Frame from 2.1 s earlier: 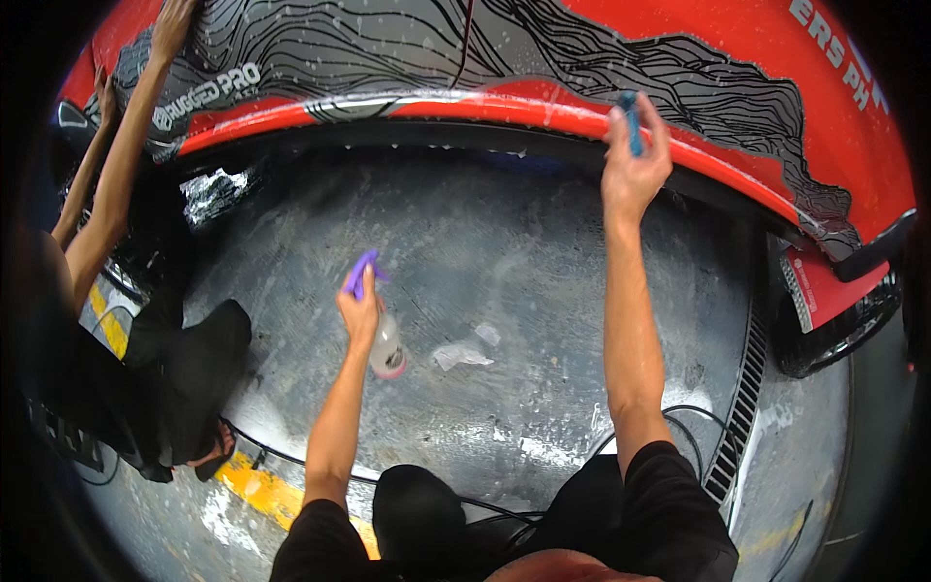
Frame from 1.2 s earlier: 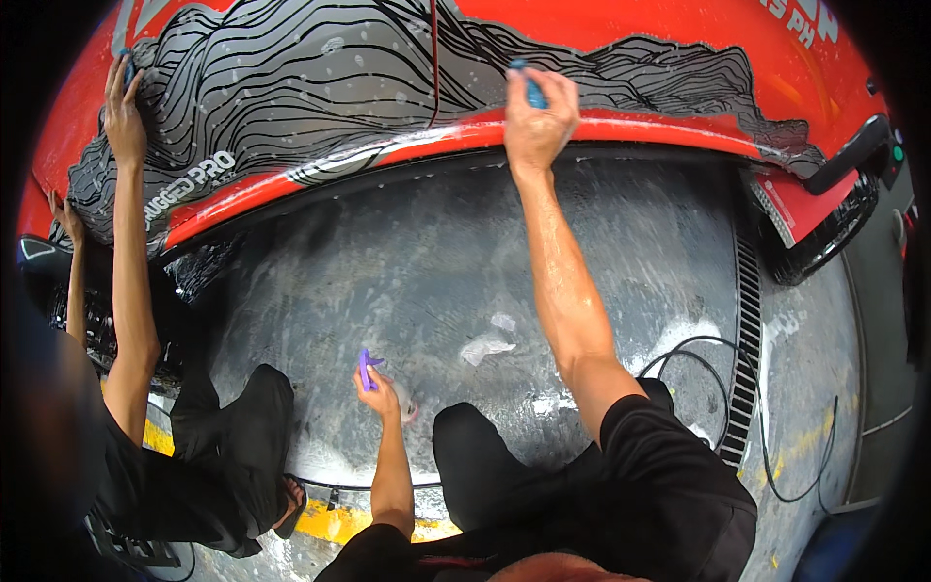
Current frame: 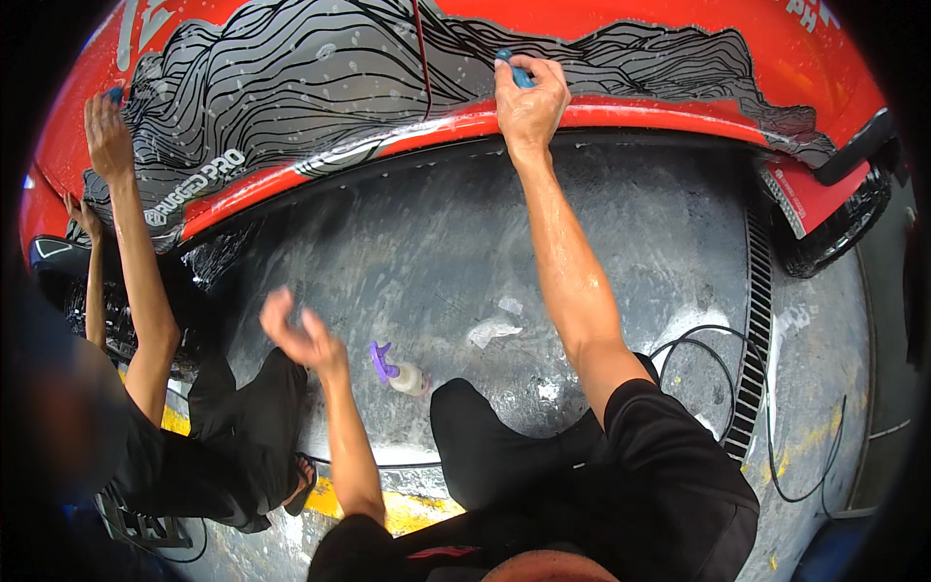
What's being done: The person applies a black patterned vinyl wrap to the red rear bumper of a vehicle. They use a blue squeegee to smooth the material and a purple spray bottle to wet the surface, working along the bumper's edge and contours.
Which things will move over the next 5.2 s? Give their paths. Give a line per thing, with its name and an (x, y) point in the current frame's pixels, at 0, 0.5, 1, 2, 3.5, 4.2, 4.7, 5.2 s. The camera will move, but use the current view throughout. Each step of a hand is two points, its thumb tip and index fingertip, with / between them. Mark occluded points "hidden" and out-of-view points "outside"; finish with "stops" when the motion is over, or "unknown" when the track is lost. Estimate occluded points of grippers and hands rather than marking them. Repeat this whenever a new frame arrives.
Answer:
blue squeegee: (516, 71) (543, 68) (504, 62) (539, 58) (541, 45) (544, 21) (574, 14) outside
left hand: (306, 309)/(286, 296) outside (481, 1)/outside outside outside outside outside outside
right hand: (500, 65)/(512, 66) (519, 55)/(531, 62) (486, 55)/(500, 57) (518, 46)/(534, 50) (539, 35)/(547, 45) (511, 18)/(526, 22) (570, 11)/(584, 16) (587, 3)/outside

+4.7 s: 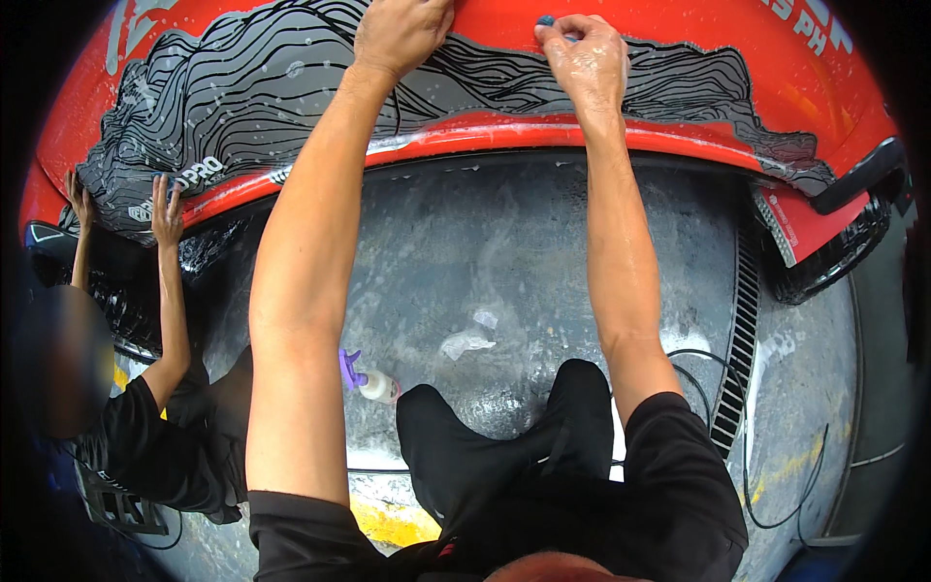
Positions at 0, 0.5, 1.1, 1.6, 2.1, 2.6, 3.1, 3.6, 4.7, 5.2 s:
blue squeegee: (557, 28) (578, 7) outside (649, 141) (646, 447) (653, 405) (646, 424) (669, 312) (636, 20) outside
left hand: (437, 7)/outside (437, 10)/outside (445, 14)/outside (439, 11)/outside outside (652, 30)/outside outside outside outside outside
right hand: (552, 24)/(568, 30) (574, 15)/(586, 10) outside (643, 126)/(639, 116) (660, 427)/(649, 434) (657, 391)/(650, 389) (650, 410)/(644, 409) (668, 292)/(663, 299) (635, 10)/(649, 8) outside

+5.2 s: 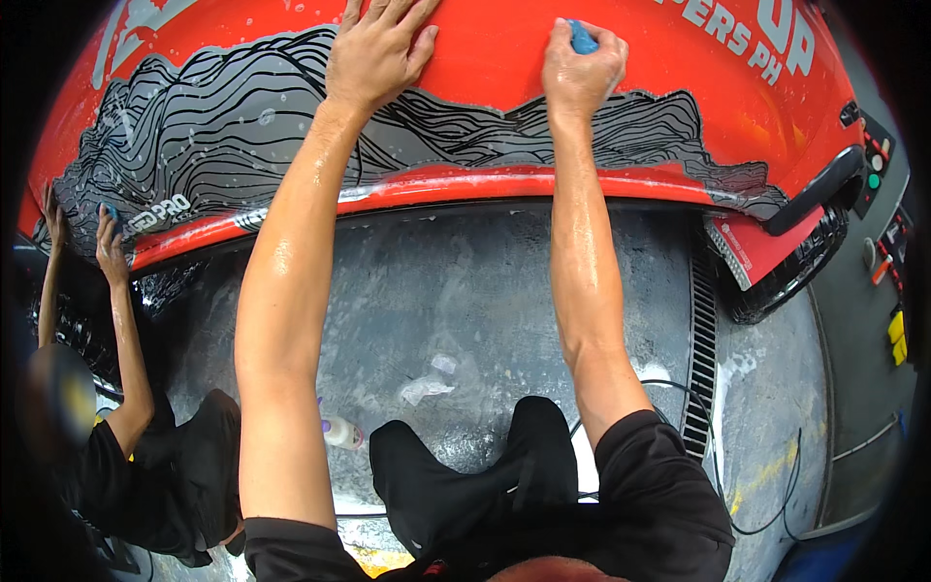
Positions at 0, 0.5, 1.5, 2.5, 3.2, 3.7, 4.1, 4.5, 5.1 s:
blue squeegee: (580, 38) (623, 90) (626, 111) (555, 118) (569, 123) (570, 125) (582, 127) (563, 129) (603, 125)
right hand: (520, 25)/(542, 28) (599, 71)/(618, 75) (603, 90)/(619, 96) (558, 100)/(570, 103) (552, 104)/(564, 107) (542, 107)/(555, 110) (551, 105)/(562, 110) (542, 110)/(552, 113) (585, 111)/(595, 110)

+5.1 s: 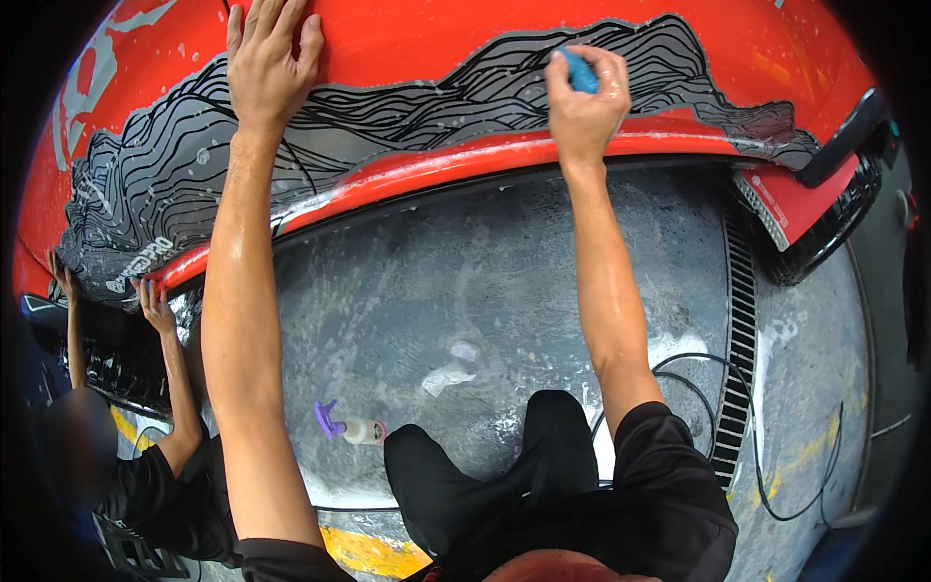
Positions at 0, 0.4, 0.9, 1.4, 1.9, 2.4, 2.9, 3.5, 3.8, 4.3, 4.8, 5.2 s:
blue squeegee: (579, 71) (605, 58) (619, 54) (627, 50) (611, 50) (567, 54) (544, 68) (542, 64) (534, 64) (557, 84) (554, 79) (545, 80)
right hand: (553, 58)/(566, 55) (576, 46)/(588, 44) (592, 40)/(604, 39) (595, 35)/(605, 38) (574, 34)/(585, 38) (549, 37)/(563, 40) (532, 48)/(546, 50) (519, 46)/(531, 48) (519, 46)/(531, 46) (532, 62)/(545, 67) (515, 61)/(523, 61) (502, 62)/(512, 64)

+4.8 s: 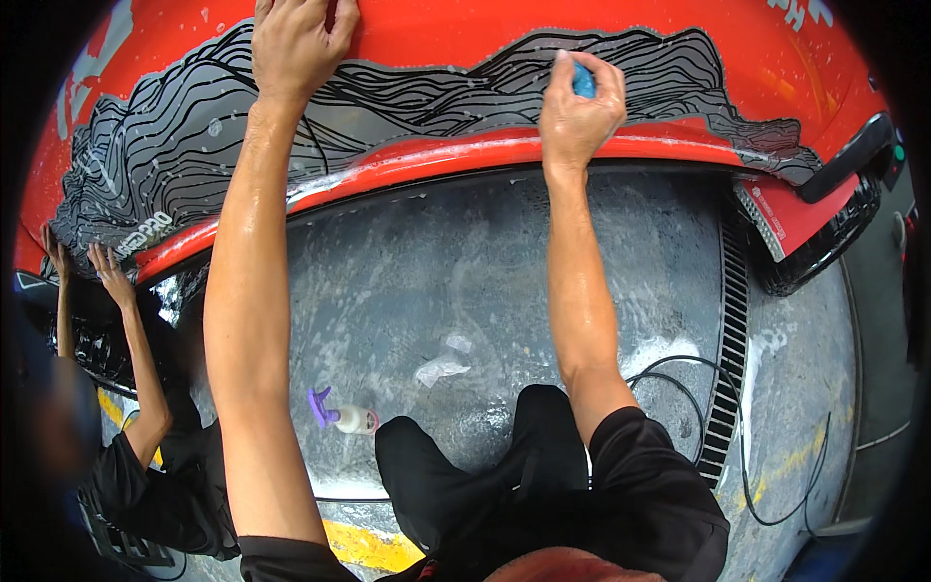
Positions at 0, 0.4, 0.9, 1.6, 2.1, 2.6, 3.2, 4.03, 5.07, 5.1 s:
blue squeegee: (582, 79) (573, 78) (512, 143) (557, 373) (515, 351) (533, 359) (591, 208) (529, 115) stops
left hand: outside outside (343, 1)/outside (569, 161)/(569, 110) (402, 118)/(318, 129) (664, 169)/(670, 121) (446, 146)/(375, 136) (414, 164)/(320, 188) stops
right hand: (546, 57)/(554, 58) (533, 56)/(542, 60) (479, 134)/(489, 132) (536, 374)/(542, 375) (499, 343)/(499, 348) (517, 348)/(515, 351) (572, 200)/(579, 193) (512, 100)/(526, 100) (530, 95)/(543, 97) (526, 96)/(539, 97)

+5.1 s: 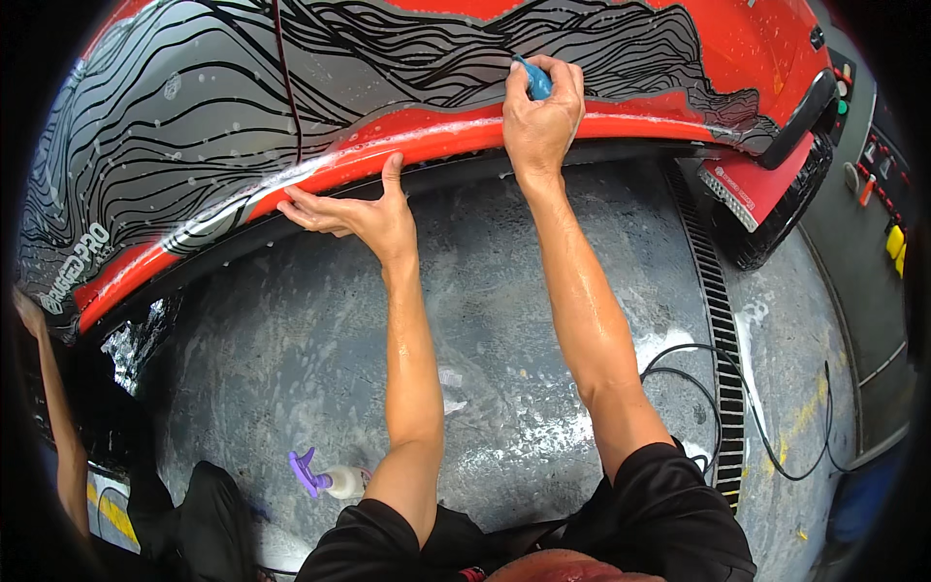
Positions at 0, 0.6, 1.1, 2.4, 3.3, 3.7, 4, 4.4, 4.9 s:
blue squeegee: (535, 80) (552, 68) (567, 64) (551, 60) (559, 128) (574, 154) (575, 160) (560, 155) (444, 128)
right hand: (534, 60)/(546, 63) (532, 58)/(544, 60) (549, 48)/(572, 52) (539, 50)/(553, 45) (573, 121)/(554, 98) (609, 164)/(565, 124) (596, 171)/(565, 137) (575, 156)/(564, 140) (557, 148)/(552, 123)

